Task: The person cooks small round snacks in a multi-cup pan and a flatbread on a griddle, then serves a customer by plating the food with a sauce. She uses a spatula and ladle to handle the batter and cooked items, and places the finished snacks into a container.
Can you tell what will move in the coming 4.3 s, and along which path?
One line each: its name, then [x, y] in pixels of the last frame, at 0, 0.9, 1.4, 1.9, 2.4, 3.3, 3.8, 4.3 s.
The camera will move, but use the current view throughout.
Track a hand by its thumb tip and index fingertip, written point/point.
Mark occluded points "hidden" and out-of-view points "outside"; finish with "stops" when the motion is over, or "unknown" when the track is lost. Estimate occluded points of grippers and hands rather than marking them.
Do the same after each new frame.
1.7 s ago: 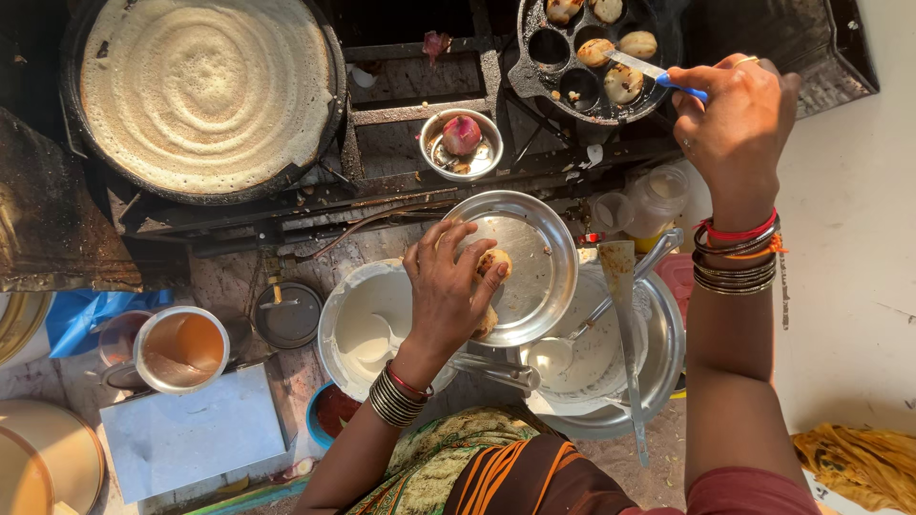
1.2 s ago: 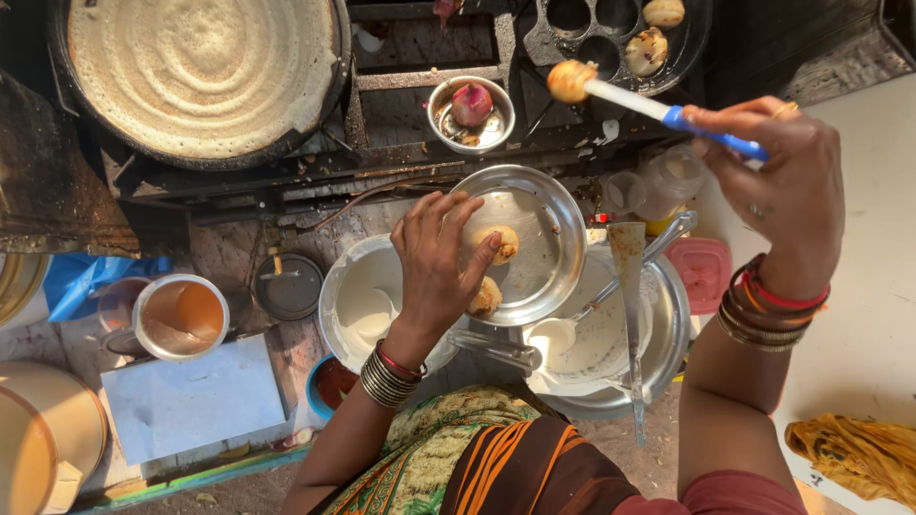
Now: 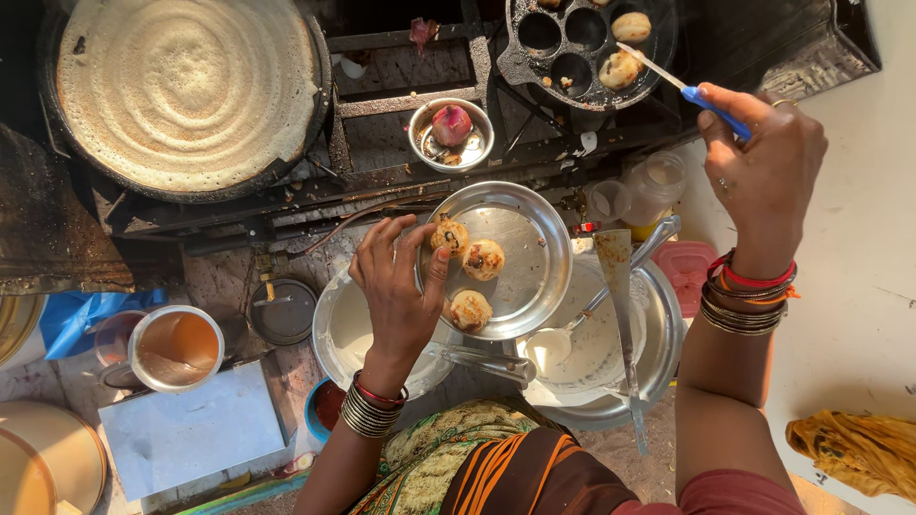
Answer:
blue-handled knife: [687, 92] [596, 24] [640, 22] [659, 21] [654, 12] [683, 42] [641, 123] [655, 153]
small round fried snack: [631, 27] [631, 27] [631, 27] [631, 27] [631, 27] [621, 24] [546, 98] [477, 210]
left hand: [446, 252]/[431, 229] [414, 259]/[401, 239] [415, 262]/[401, 244] [409, 262]/[396, 244] [409, 264]/[398, 247] [408, 266]/[398, 250] [432, 249]/[419, 227] [494, 229]/[493, 205]
right hand: [716, 118]/[718, 90] [615, 54]/[608, 20] [652, 44]/[655, 10] [683, 56]/[676, 27] [679, 51]/[658, 23] [718, 75]/[701, 56] [677, 153]/[666, 127] [699, 185]/[682, 161]

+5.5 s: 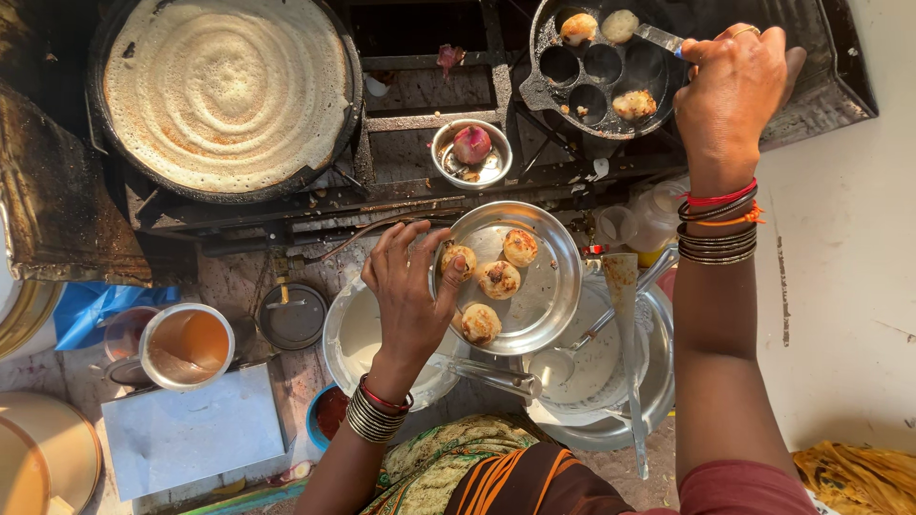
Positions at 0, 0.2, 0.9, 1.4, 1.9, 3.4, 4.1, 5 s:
blue-handled knife: [673, 44] [673, 21] [618, 62] [640, 54] [609, 36] [602, 226] [680, 183] [659, 42]
small round fried snack: [578, 27] [578, 27] [578, 27] [579, 24] [575, 24] [481, 229] [484, 240] [488, 253]
small round fried snack: [633, 104] [633, 104] [633, 104] [633, 104] [633, 104] [633, 104] [604, 144] [541, 308]
left hand: [463, 263]/[446, 235] [460, 263]/[443, 235] [452, 264]/[436, 240] [442, 270]/[426, 245] [432, 273]/[416, 251] [496, 255]/[496, 224] [501, 263]/[484, 221] [534, 291]/[520, 259]
right hand: [706, 80]/[685, 54] [697, 63]/[687, 31] [628, 85]/[626, 65] [670, 89]/[661, 57] [644, 68]/[630, 39] [641, 250]/[617, 223] [723, 218]/[714, 192] [685, 64]/[676, 37]

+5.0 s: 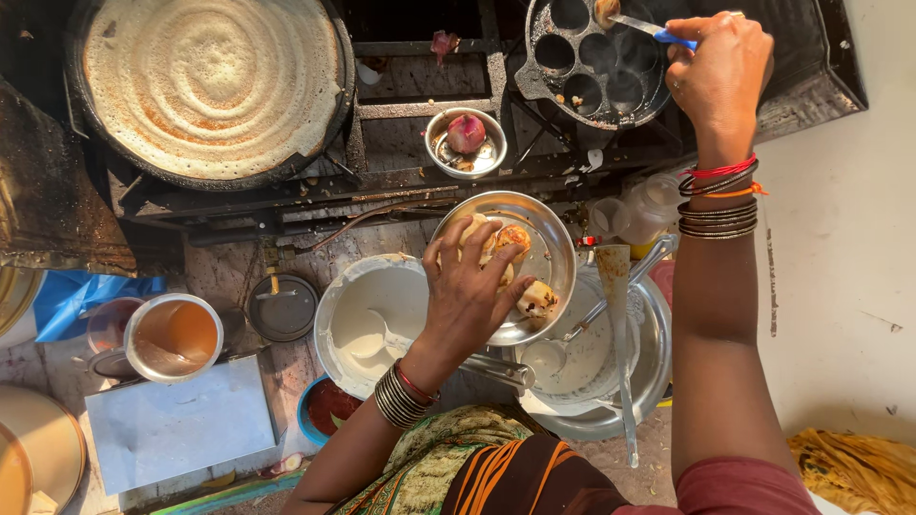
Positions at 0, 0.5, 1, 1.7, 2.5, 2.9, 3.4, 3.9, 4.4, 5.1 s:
blue-handled knife: [658, 33] [687, 76] [609, 283] [484, 291] [233, 417] [221, 441] stops
long steel spatula: [621, 343] [621, 343] [621, 343] [621, 343] [495, 258] [345, 285] [239, 289] [265, 272] [273, 250] [314, 218]
round dosa flatbread: [213, 72] [213, 72] [213, 72] [213, 72] [213, 72] [213, 72] [213, 72] [213, 72] [245, 83] [254, 85]
small round fried snack: [537, 299] [560, 314] stops
small round fried snack: [607, 11] [625, 42] [536, 271] [545, 288] stops
left hand: [530, 281]/[517, 249] [490, 261]/[477, 225] [551, 288]/[550, 262] [508, 310]/[524, 303] [233, 443]/[211, 421] [309, 360]/[290, 329] [327, 318]/[320, 305] [323, 313]/[317, 305] [325, 322]/[322, 316] [318, 311]/[312, 304]
right hand: [684, 56]/[675, 28] [714, 105]/[706, 78] [658, 306]/[627, 284] [542, 391]/[576, 335] [542, 312]/[540, 270] [410, 323]/[390, 287] [297, 348]/[268, 302] [299, 336]/[289, 288] [271, 305]/[277, 254] [308, 250]/[299, 229]

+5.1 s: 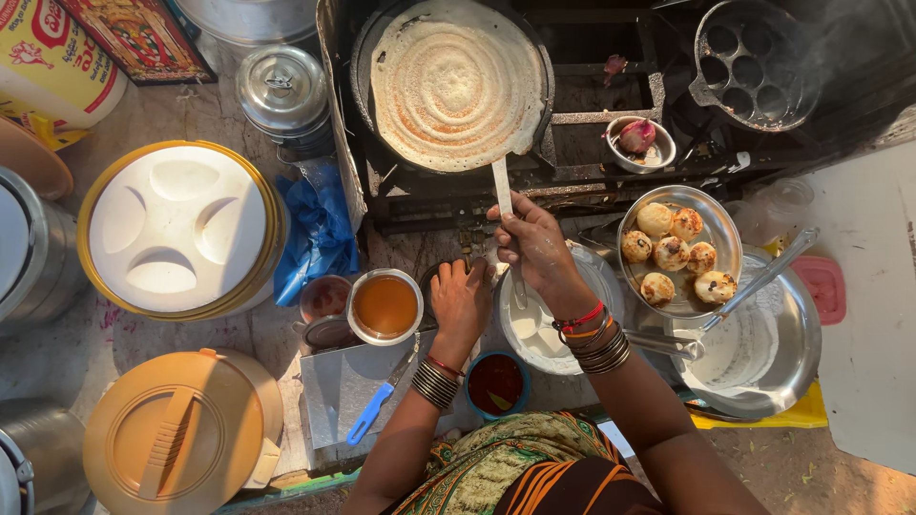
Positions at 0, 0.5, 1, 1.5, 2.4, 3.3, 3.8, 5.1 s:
long steel spatula: [502, 189] [481, 181] [531, 118] [674, 181] [713, 351] [720, 342] stops
round dosa flatbread: [457, 86] [453, 81] [503, 47] [449, 95] stops
right hand: [504, 211]/[494, 195] [484, 194]/[473, 174] [534, 155]/[540, 115] [670, 231]/[672, 199] [736, 355]/[746, 335] [714, 243]/[742, 238] [715, 241]/[741, 237] [705, 239]/[737, 230]

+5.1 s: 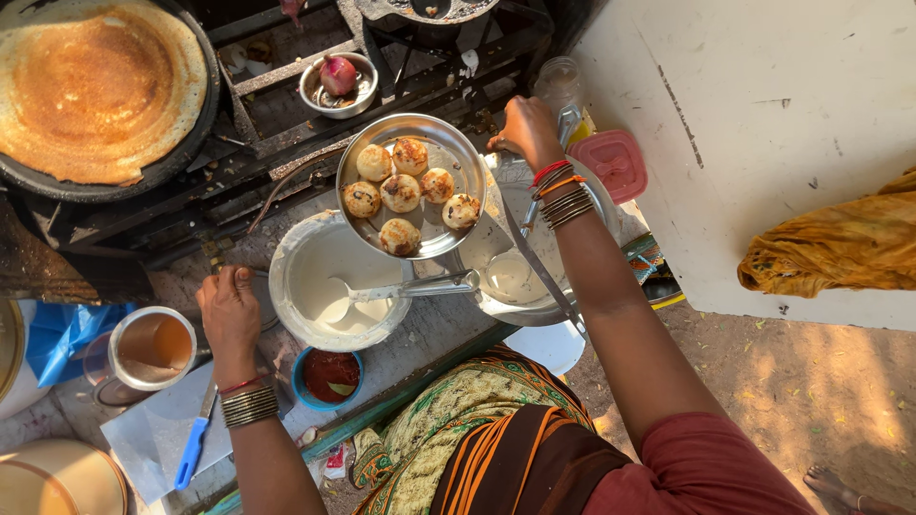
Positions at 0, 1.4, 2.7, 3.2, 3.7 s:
long steel spatula: [525, 249] [538, 259] [540, 179] [546, 169] [535, 174]
left hand: [246, 266]/[247, 271] [228, 283]/[232, 279] unknown
right hand: [486, 149]/[514, 129] [540, 301]/[554, 262] [572, 262]/[591, 236] [572, 261]/[591, 228] [569, 262]/[587, 237]

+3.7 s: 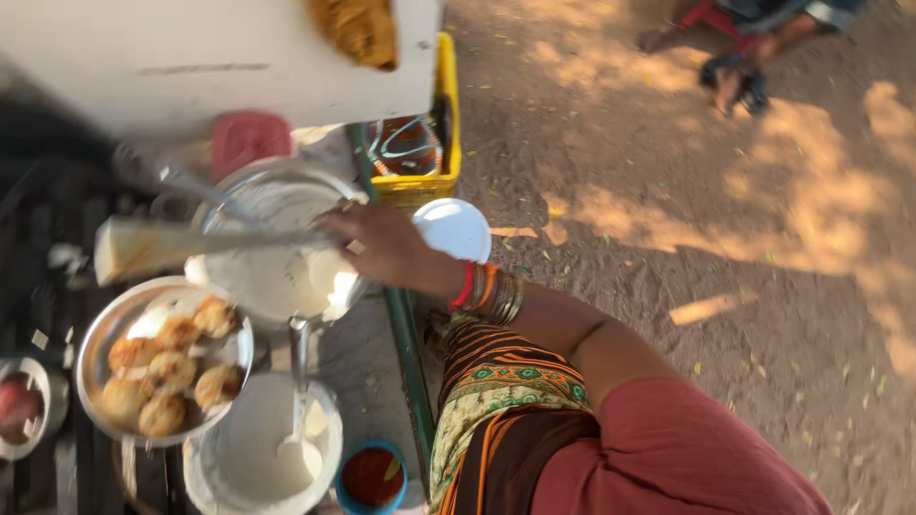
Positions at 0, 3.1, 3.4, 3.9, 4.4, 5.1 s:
orange plate with food: hidden outside [429, 181] outside outside outside
right hand: [341, 246]/[317, 221] outside [522, 162]/[476, 129] outside outside outside

